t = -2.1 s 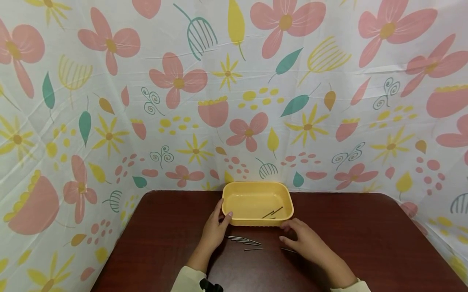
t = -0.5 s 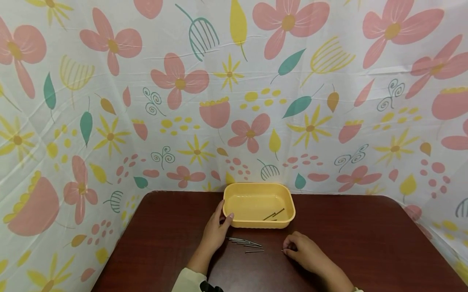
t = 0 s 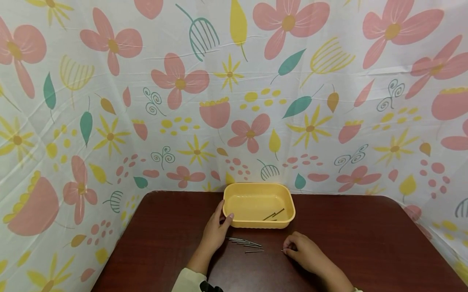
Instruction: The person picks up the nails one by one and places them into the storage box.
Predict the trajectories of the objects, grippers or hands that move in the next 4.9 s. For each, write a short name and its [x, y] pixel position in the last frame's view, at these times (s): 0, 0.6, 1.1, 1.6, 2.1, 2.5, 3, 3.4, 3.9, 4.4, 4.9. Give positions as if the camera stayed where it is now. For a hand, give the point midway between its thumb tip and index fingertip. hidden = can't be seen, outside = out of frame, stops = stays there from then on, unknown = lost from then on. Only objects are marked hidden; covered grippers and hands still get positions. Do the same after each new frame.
thin metal nail: [289, 250] [289, 250] [289, 250] [287, 247] [285, 238] [282, 228] [276, 216] [270, 210] [266, 207] [264, 204] hidden
right hand: [292, 252] [292, 251] [292, 250] [289, 247] [287, 237] [284, 228] [277, 217] [271, 211] [267, 208] [266, 206] [266, 197]

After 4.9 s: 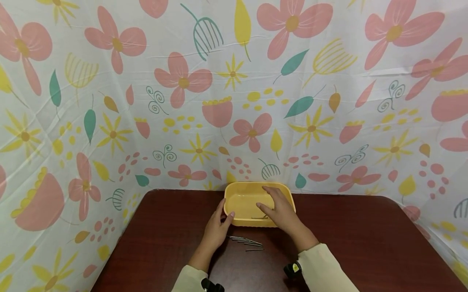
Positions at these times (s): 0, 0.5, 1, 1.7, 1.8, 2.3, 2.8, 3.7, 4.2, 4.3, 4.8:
right hand: [267, 195] [268, 198] [276, 201] [292, 202] [294, 203] [297, 205] stops

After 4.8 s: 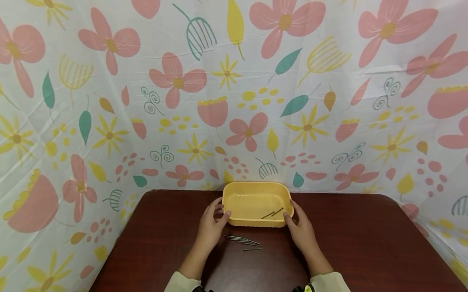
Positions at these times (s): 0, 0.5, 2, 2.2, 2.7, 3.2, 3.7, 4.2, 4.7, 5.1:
thin metal nail: [252, 249] [252, 249] [252, 249] [252, 249] [254, 249] [253, 251] [253, 250] [251, 244] [249, 237] [248, 231]
left hand: [234, 205] [244, 217] [256, 249] [255, 251] [254, 251] [253, 252] [253, 251] [253, 247] [250, 240] [248, 234]

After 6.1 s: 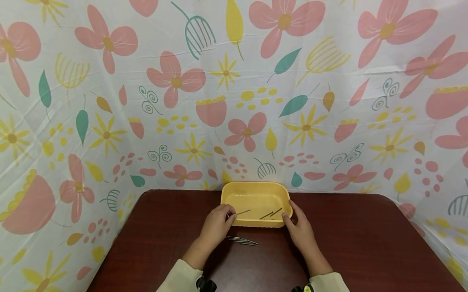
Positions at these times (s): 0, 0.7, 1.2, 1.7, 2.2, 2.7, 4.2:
thin metal nail: [242, 213] [243, 206] [241, 200] [255, 203] stops
left hand: [244, 216] [244, 209] [242, 204] [242, 194] [241, 196] [237, 199] [237, 232]

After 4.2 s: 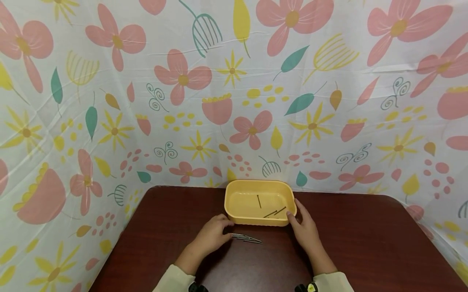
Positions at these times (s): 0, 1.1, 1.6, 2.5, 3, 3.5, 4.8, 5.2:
thin metal nail: [235, 234] [235, 235] [235, 235] [234, 233] [233, 232] [235, 226] [239, 204] [239, 202]
left hand: [240, 230] [236, 234] [234, 236] [234, 237] [233, 235] [236, 229] [241, 207] [242, 205]

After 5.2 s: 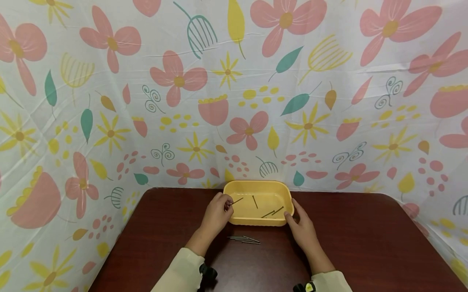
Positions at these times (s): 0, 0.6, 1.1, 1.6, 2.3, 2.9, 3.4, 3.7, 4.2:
left hand: [239, 205] [241, 203] [243, 201] [245, 198] [241, 205] [239, 216] [240, 223] [241, 224] [241, 227]

